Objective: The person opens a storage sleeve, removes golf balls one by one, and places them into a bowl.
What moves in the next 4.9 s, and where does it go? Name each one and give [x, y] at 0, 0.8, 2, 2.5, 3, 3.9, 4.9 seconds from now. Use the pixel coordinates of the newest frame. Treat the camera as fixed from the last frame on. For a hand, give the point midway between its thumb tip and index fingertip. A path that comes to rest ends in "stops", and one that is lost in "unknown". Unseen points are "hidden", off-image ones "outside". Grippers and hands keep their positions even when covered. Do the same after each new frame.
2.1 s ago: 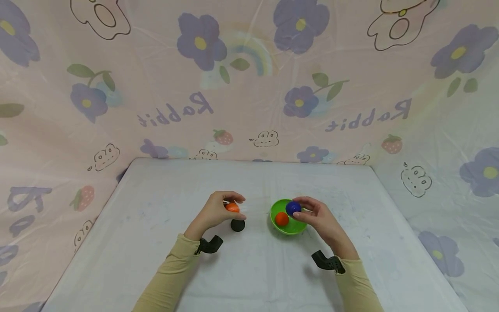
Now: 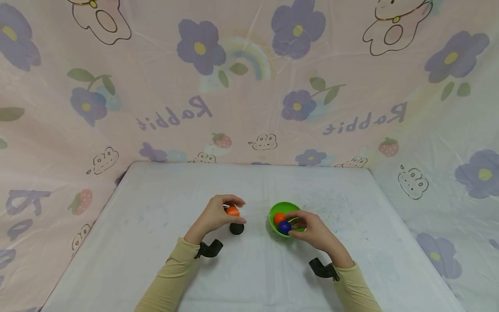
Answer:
orange golf ball: [232, 212] [233, 212] [237, 213] [237, 211] [236, 211] [240, 207] [277, 210]
clear plastic storage tube: [247, 215] [248, 215] [251, 214] [251, 213] [251, 213] [252, 209] [251, 205]
right hand: [289, 229] [289, 226] [284, 209] [278, 210] [276, 214] [279, 211] [279, 211]

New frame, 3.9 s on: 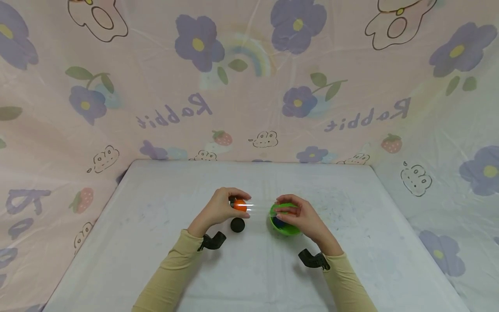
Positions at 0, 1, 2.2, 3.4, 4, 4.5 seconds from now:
orange golf ball: [240, 205] [278, 208] [275, 210] [290, 213] [289, 223] [289, 225]
clear plastic storage tube: [252, 207] [251, 204] [249, 204] [243, 204] stops
left hand: [252, 209] [253, 208] [252, 208] [240, 206] stops
right hand: [279, 210] [280, 209] [280, 211] [293, 214] [292, 224] [291, 227]

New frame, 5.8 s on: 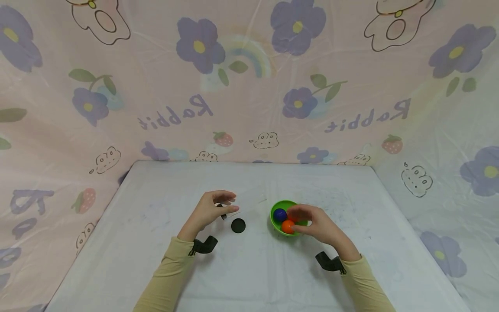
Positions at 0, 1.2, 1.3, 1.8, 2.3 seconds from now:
clear plastic storage tube: [242, 202] [249, 197] [250, 196] [253, 198] [255, 201]
left hand: [239, 204] [250, 195] [252, 195] [257, 199] [258, 206]

